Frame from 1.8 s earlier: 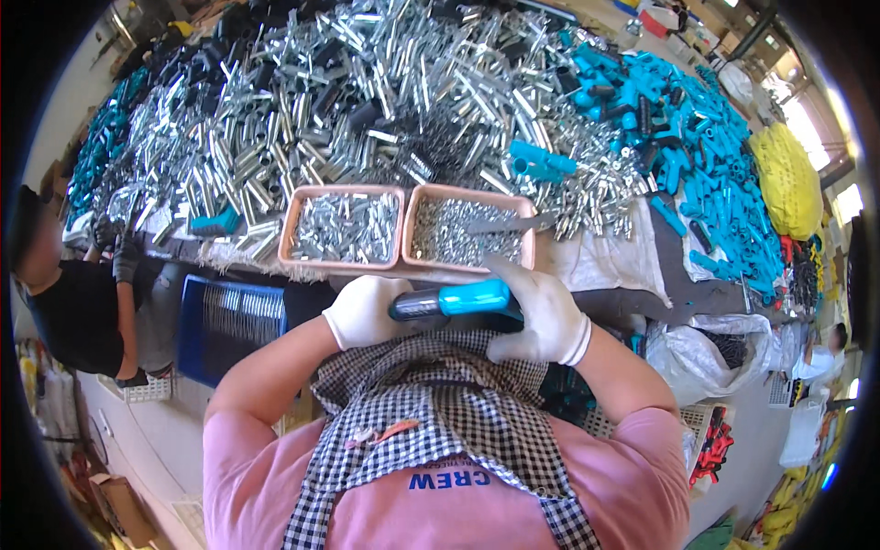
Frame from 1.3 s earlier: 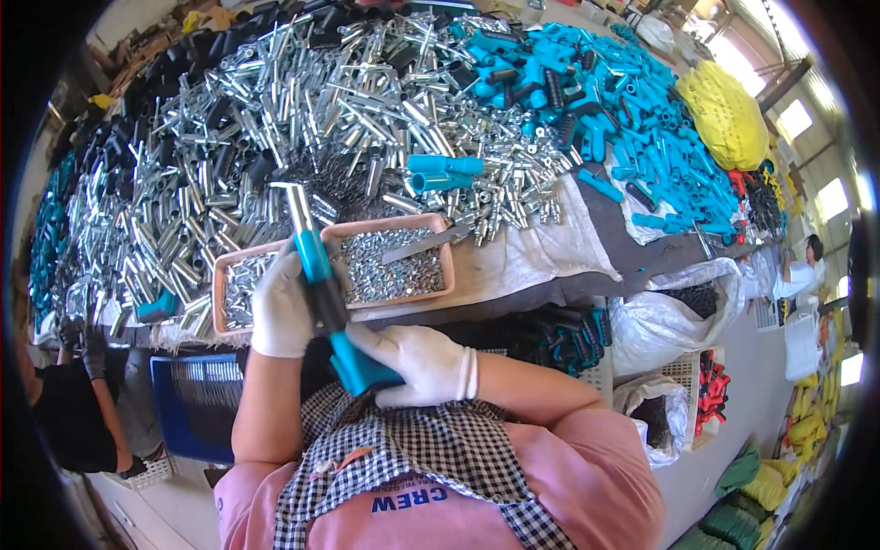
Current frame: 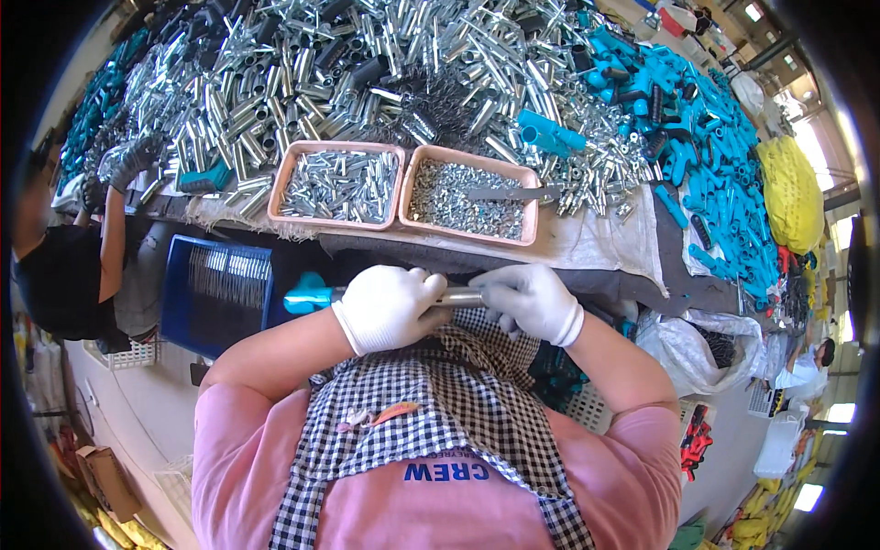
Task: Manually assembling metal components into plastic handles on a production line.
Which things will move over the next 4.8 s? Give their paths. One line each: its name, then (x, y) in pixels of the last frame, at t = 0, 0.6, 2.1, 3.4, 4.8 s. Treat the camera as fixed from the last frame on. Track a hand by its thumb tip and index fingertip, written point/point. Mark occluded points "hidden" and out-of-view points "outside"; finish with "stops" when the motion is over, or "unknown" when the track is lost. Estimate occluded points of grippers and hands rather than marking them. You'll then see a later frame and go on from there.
teal and black pistol-grip tool: (385, 297) (375, 302) (371, 305) (475, 315) hidden
left hand: (441, 318)/(432, 294) (425, 320)/(416, 293) (427, 326)/(415, 302) (456, 274)/(468, 278) (399, 310)/(400, 308)
right hand: (482, 297)/(472, 282) (470, 318)/(476, 290) (470, 316)/(475, 328) (456, 291)/(450, 289) (409, 257)/(402, 253)

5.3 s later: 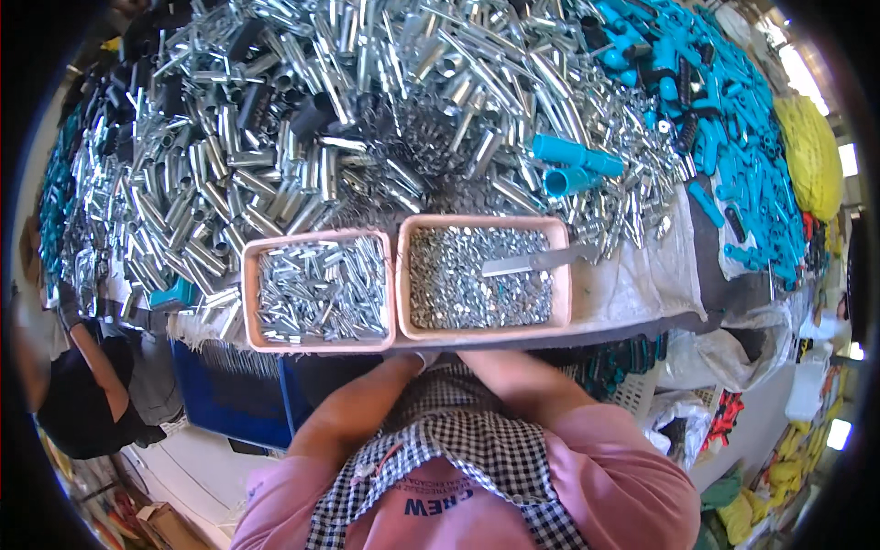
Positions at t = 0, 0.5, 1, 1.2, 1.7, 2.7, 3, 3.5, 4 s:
teal and black pistol-grip tool: hidden (455, 362) (657, 435) (633, 422) hidden hidden hidden hidden hidden
left hand: (445, 343)/(439, 332) (405, 305)/(428, 303) (537, 392)/(535, 376) (522, 384)/(517, 371) (512, 388)/(506, 375) (563, 388)/(559, 368) (505, 166)/(492, 146) (496, 127)/(485, 115) (482, 134)/(467, 140)
right hand: (414, 334)/(405, 326) (489, 398)/(472, 377) (675, 465)/(676, 441) (642, 437)/(647, 429) (558, 452)/(562, 454) (576, 413)/(572, 418) (608, 409)/(609, 412) (618, 312)/(617, 303) (510, 218)/(534, 164)

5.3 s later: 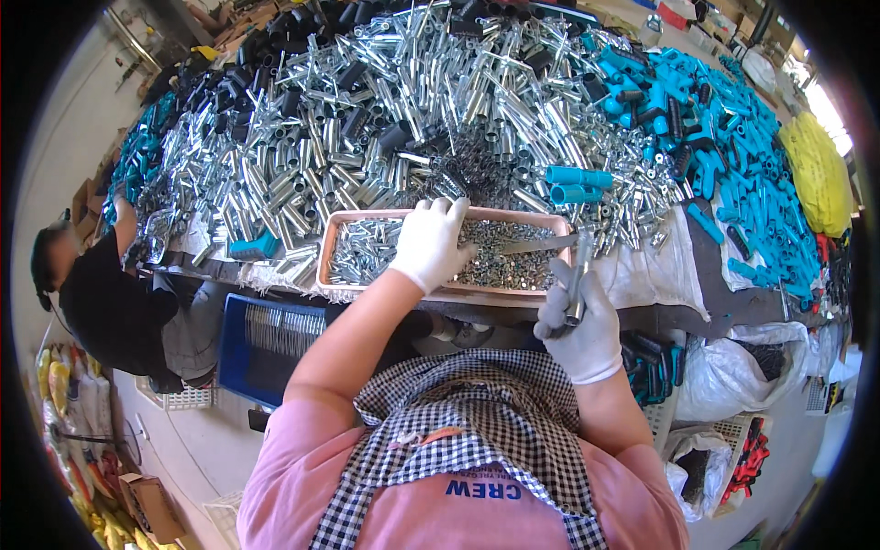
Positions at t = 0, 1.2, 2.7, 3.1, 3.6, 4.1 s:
slotted steel cylinder: (579, 275) (476, 360) (449, 349) (471, 357) (491, 353) (493, 351)
thin steel rod: hidden hidden (307, 330) (380, 329) (416, 328) (438, 334)
left hand: (473, 248)/(461, 218) (461, 381)/(464, 355) (289, 320)/(293, 322) (362, 312)/(358, 308) (403, 308)/(404, 308) (404, 311)/(428, 317)
right hand: (588, 270)/(553, 271) (471, 376)/(465, 317) (452, 369)/(454, 347) (478, 374)/(482, 349) (499, 368)/(504, 348) (500, 364)/(505, 345)

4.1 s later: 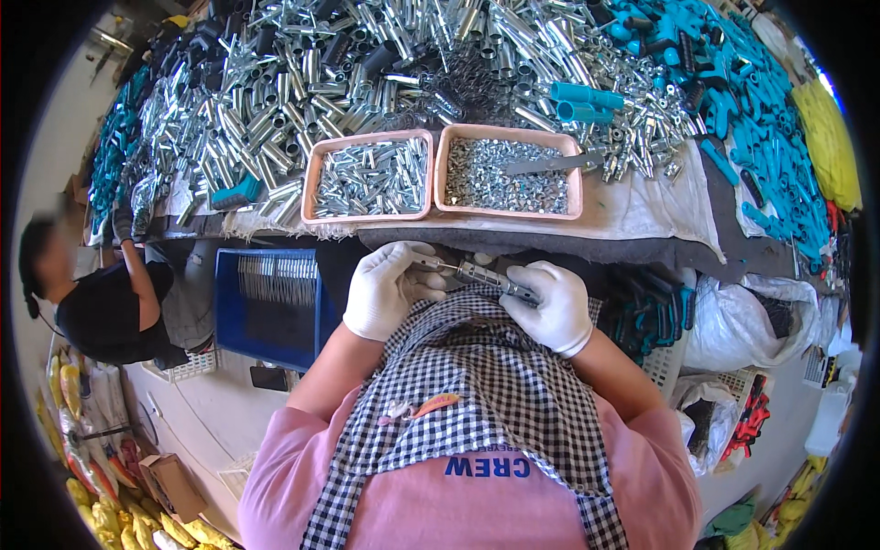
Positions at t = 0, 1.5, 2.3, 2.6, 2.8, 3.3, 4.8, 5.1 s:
slotted steel cylinder: (499, 283) (546, 261) (583, 250) (541, 258) (515, 266) (496, 301) hidden hidden
teal plastic sleeve: (586, 96) (586, 96) (540, 93) (436, 183) (420, 234) (443, 300) (475, 259) (478, 268)
teal plastic sleeve: (584, 114) (584, 114) (593, 100) (606, 130) stops
left hand: (398, 241)/(426, 247) (514, 216)/(520, 208) (569, 95)/(562, 52) (427, 159)/(413, 143) (401, 223)/(389, 211) (422, 283)/(425, 287) (375, 153)/(379, 151) (461, 262)/(454, 256)
right hand: (508, 298)/(513, 275) (540, 284)/(552, 261) (581, 272)/(587, 251) (540, 281)/(553, 253) (519, 286)/(527, 260) (483, 326)/(487, 293) (485, 284)/(494, 265) (476, 290)/(489, 266)

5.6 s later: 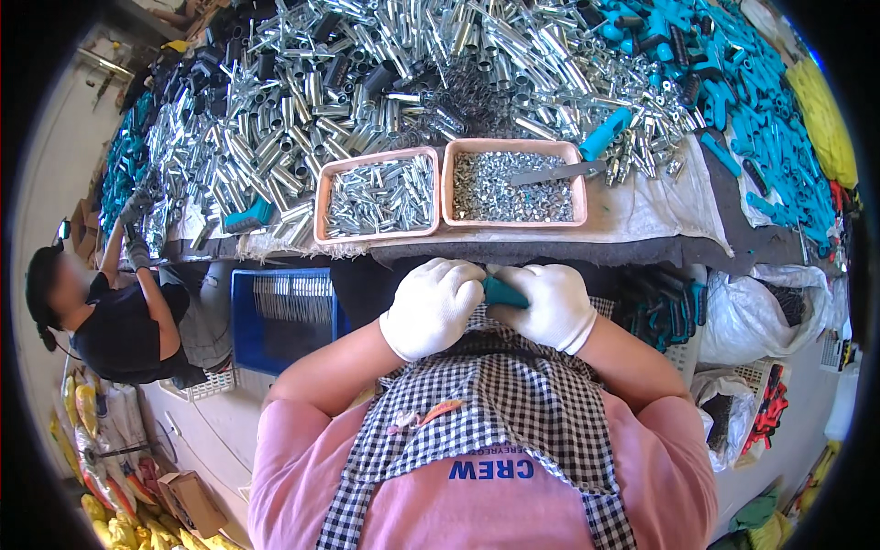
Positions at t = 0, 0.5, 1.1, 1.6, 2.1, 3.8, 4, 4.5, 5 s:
teal plastic sleeve: (495, 291) (493, 307) (524, 244) (517, 241) (509, 283) (516, 286) (523, 286) (558, 221) (534, 242)
left hand: (474, 300)/(475, 289) (480, 326)/(460, 296) (483, 204)/(487, 173) (501, 206)/(492, 196) (491, 299)/(503, 260) (483, 293)/(502, 264) (498, 284)/(507, 262) (490, 183)/(482, 182) (512, 229)/(528, 212)
right hand: (492, 313)/(500, 281) (497, 328)/(503, 297) (552, 285)/(549, 248) (543, 278)/(543, 237) (528, 309)/(521, 272) (539, 316)/(527, 261) (540, 311)/(530, 247) (577, 251)/(561, 219) (551, 246)/(522, 233)

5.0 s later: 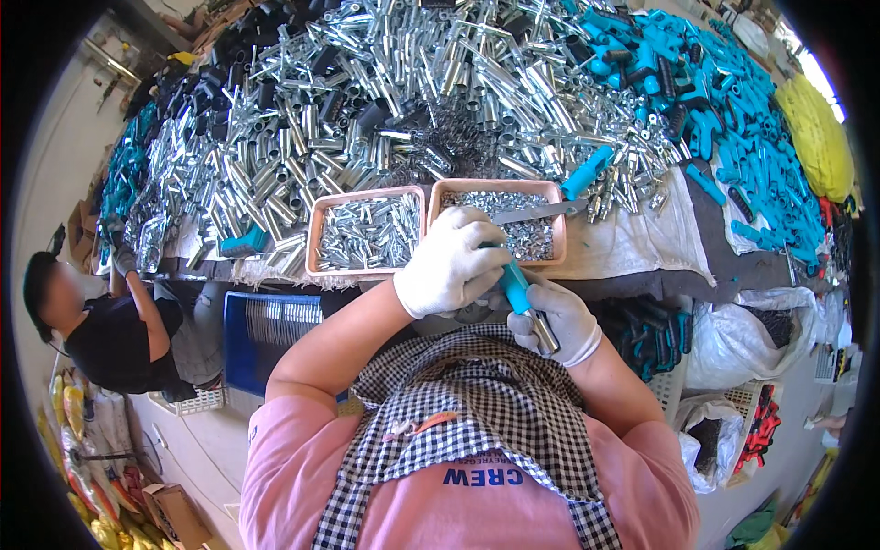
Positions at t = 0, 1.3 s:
teal plastic sleeve: (512, 280) (471, 273)
left hand: (490, 269)/(505, 253) (448, 275)/(439, 250)
right hand: (528, 285)/(501, 271) (491, 305)/(473, 257)

